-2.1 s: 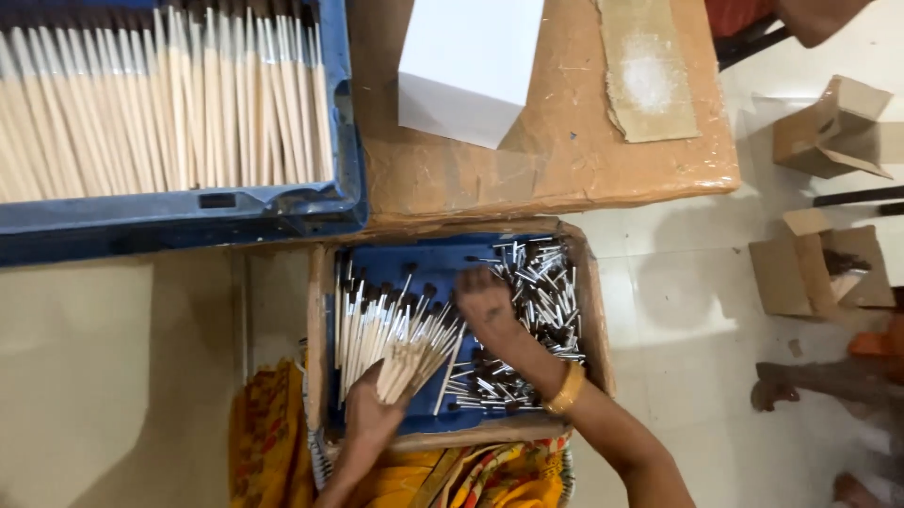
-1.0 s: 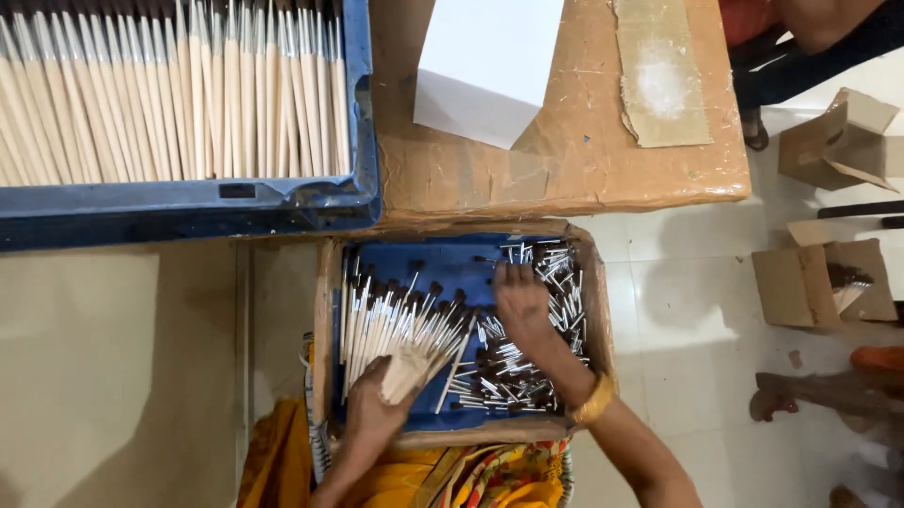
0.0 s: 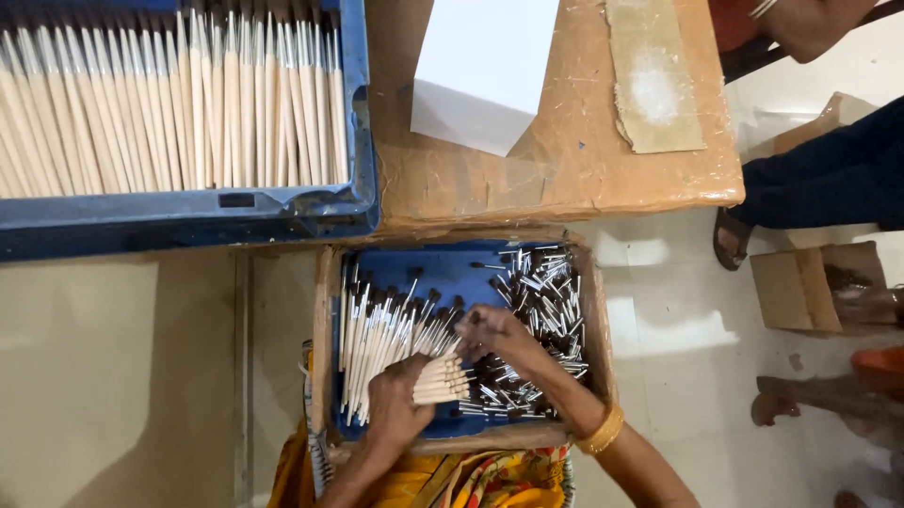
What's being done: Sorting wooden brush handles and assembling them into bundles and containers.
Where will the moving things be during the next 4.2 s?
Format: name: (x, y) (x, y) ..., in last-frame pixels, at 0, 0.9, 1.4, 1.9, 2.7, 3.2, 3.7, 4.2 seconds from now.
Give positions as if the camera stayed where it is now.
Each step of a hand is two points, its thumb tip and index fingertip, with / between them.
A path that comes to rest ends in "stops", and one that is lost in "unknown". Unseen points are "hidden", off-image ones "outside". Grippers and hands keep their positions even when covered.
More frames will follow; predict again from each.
bundle of wooden brush handles: (438, 381) (407, 364) (411, 361) (374, 375) (427, 380) (388, 366) (401, 362) (426, 382)
left hand: (436, 385)/(438, 362) (436, 368)/(435, 357) (436, 370)/(429, 347) (398, 384)/(397, 373) (432, 383)/(433, 359) (404, 378)/(383, 356) (431, 364)/(434, 357) (421, 386)/(425, 361)
right hand: (467, 319)/(470, 325) (476, 318)/(479, 316) (464, 335)/(470, 335) (495, 277)/(497, 263) (458, 327)/(458, 333) (493, 278)/(494, 267) (478, 312)/(473, 314) (453, 318)/(452, 322)

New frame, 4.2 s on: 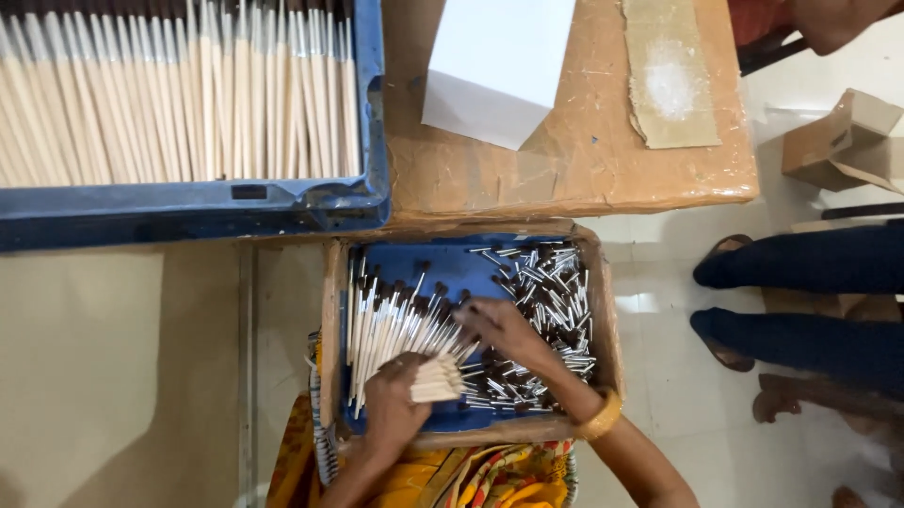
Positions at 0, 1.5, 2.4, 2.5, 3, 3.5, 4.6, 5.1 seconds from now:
bundle of wooden brush handles: (434, 378) (384, 368) (401, 379) (385, 379) (410, 363) (414, 358) (416, 356) (400, 372)
left hand: (428, 382)/(432, 358) (412, 373)/(412, 362) (415, 391)/(410, 371) (406, 390)/(404, 380) (442, 361)/(441, 360) (450, 367)/(447, 361) (455, 369)/(454, 360) (420, 381)/(420, 372)
right hand: (461, 314)/(460, 318) (466, 276)/(473, 268) (514, 287)/(504, 273) (521, 282)/(509, 265) (487, 309)/(480, 312) (476, 328)/(477, 332) (480, 321)/(480, 327) (514, 276)/(510, 259)

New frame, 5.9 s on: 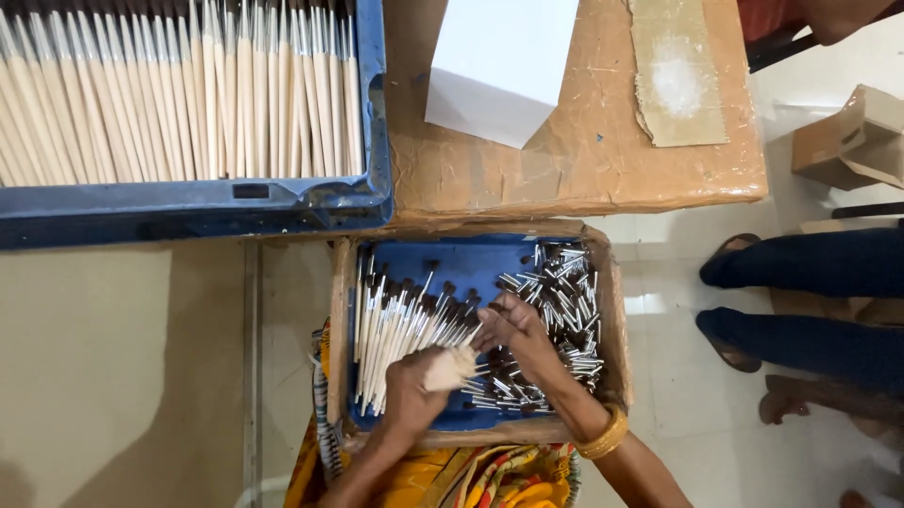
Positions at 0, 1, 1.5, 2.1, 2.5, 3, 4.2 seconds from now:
bundle of wooden brush handles: (446, 370) (418, 343) (435, 374) (407, 356) (407, 356) (409, 357) (409, 335)
left hand: (453, 373)/(453, 355) (444, 349)/(449, 342) (428, 379)/(432, 356) (433, 362)/(434, 356) (439, 360)/(443, 355) (442, 367)/(444, 361) (436, 342)/(436, 347)
right hand: (485, 312)/(483, 318) (491, 300)/(486, 304) (464, 321)/(464, 330) (477, 298)/(473, 299) (480, 309)/(475, 311) (471, 330)/(470, 334) (545, 351)/(528, 320)

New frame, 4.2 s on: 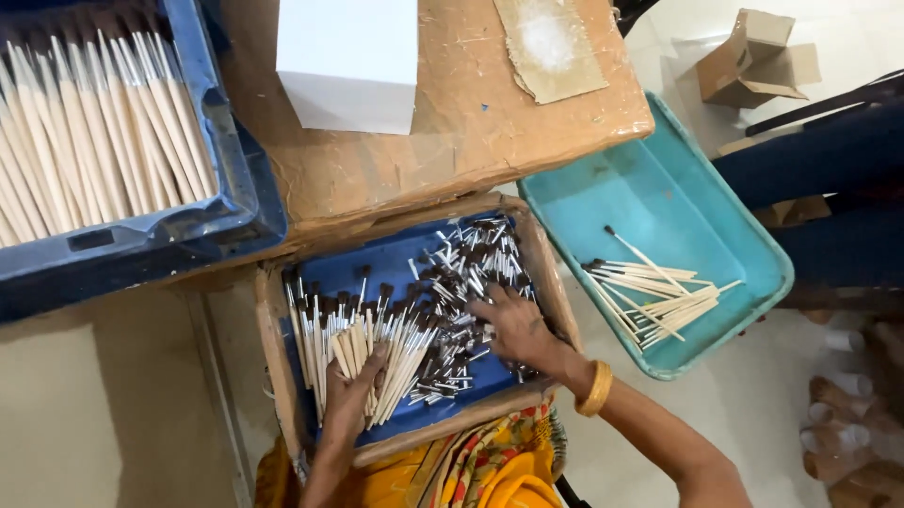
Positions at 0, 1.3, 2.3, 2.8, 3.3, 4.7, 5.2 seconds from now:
bundle of wooden brush handles: (353, 350) (356, 347) (355, 345) (382, 354) (344, 370) (369, 371) (378, 362)
handful of brush heads: (487, 299) (614, 198) (594, 177) (594, 177) (594, 177) hidden hidden
handful of brush heads: hidden hidden (517, 246) (577, 208) hidden hidden hidden
left hand: (381, 350)/(385, 355) (381, 348)/(385, 349) (381, 348)/(384, 345) (396, 361)/(394, 353) (354, 384)/(342, 361) (377, 380)/(374, 360) (378, 380)/(372, 355)
right hand: (495, 332)/(471, 306) (616, 188)/(638, 143) (509, 259)/(529, 286) (545, 226)/(554, 203) (477, 343)/(461, 329) (429, 265)/(410, 257) (455, 276)/(433, 263)

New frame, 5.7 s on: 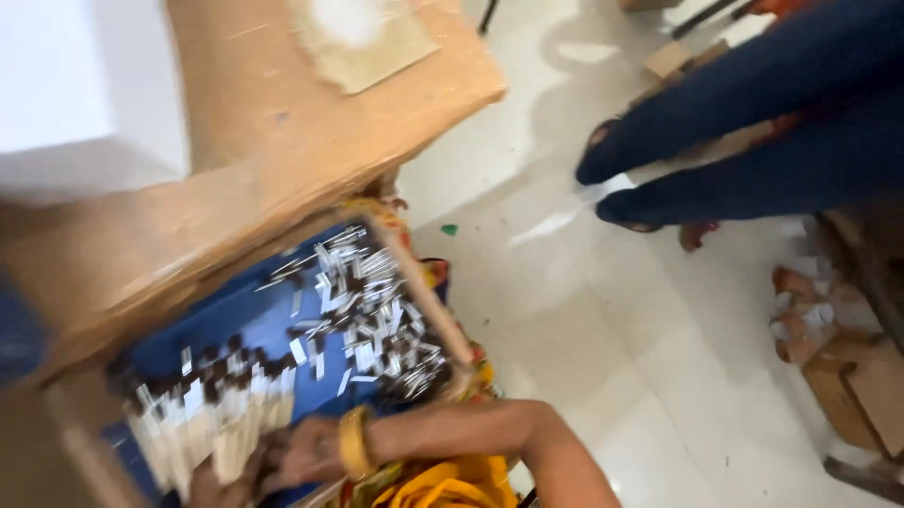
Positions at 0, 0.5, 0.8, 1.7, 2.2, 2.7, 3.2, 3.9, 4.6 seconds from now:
bundle of wooden brush handles: (234, 449) (255, 421) (269, 402) (386, 367) (374, 365) (369, 368) (398, 390) (354, 385) (350, 369)
wooden-handled paintbrush: hidden hidden hidden hidden hidden (402, 364) (415, 351) (396, 362) hidden
left hand: (270, 445)/(270, 430) (271, 442)/(267, 429) (296, 412)/(296, 400) (401, 380)/(401, 363) (394, 377)/(396, 365) (393, 364)/(403, 355) (409, 382)/(403, 361) (362, 394)/(359, 374) (381, 368)/(392, 355)

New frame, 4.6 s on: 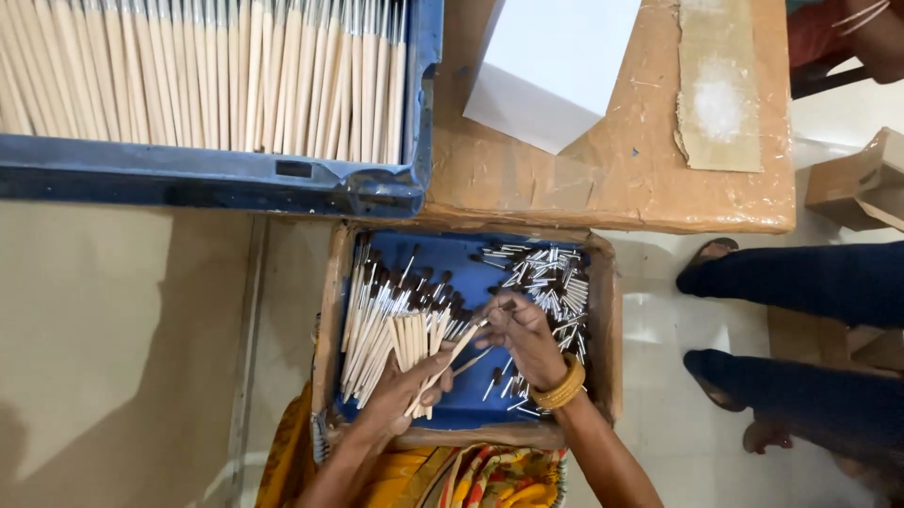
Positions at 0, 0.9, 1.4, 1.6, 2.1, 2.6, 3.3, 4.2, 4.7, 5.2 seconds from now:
bundle of wooden brush handles: (412, 353) (401, 353) (420, 353) (418, 354) (418, 357) (453, 372) (412, 351) (429, 356) stops
wooden-handled paintbrush: hidden (440, 341) (458, 344) (457, 344) (463, 350) (464, 341) hidden hidden hidden hidden
left hand: (444, 358)/(453, 348) (431, 362)/(429, 348) (444, 356)/(457, 346) (442, 356)/(456, 346) (446, 359)/(456, 353) (442, 374)/(452, 346) (443, 355)/(447, 342) (419, 368)/(415, 339) (446, 354)/(453, 346) (453, 360)/(460, 352)
right hand: (495, 312)/(487, 312) (487, 286)/(488, 278) (495, 309)/(495, 303) (497, 306)/(494, 305) (491, 322)/(488, 319) (479, 316)/(474, 319) (507, 290)/(507, 287) (494, 274)/(493, 250) (491, 304)/(486, 302) (498, 316)/(494, 320)

